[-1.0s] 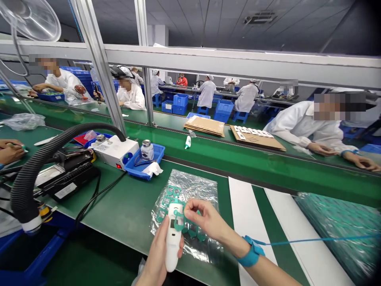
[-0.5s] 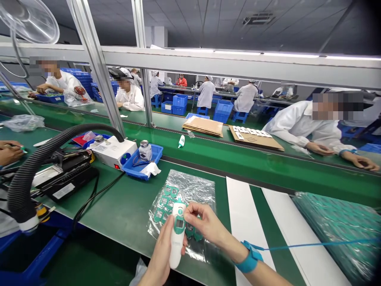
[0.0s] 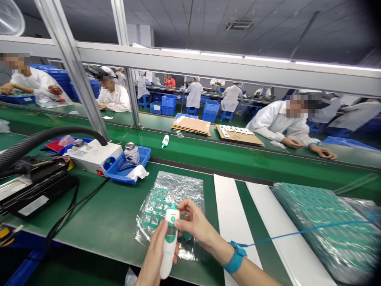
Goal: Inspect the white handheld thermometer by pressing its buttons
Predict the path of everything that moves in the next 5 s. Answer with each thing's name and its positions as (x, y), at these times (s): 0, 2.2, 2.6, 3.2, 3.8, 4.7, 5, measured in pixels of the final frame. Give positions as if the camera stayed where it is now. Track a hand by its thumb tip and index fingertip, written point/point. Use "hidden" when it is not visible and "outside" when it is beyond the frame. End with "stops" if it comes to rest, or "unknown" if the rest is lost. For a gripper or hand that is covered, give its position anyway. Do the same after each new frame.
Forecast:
white handheld thermometer: (170, 241) hidden hidden hidden (192, 224) stops
teal display faceplate: (171, 231) hidden hidden hidden (192, 215) stops
small clear protective film: hidden hidden hidden (218, 192) (194, 212) stops
right hand: (174, 224)/(180, 213) (232, 189)/(231, 190) (230, 187)/(231, 189) (221, 191)/(223, 194) (195, 208)/(198, 213) (194, 211)/(197, 216) (195, 212)/(198, 218)

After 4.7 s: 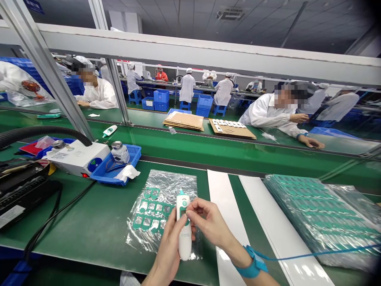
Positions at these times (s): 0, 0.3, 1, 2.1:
left hand: (183, 212)/(181, 205) (190, 221)/(179, 206) (191, 223)/(183, 206) (183, 216)/(176, 207)

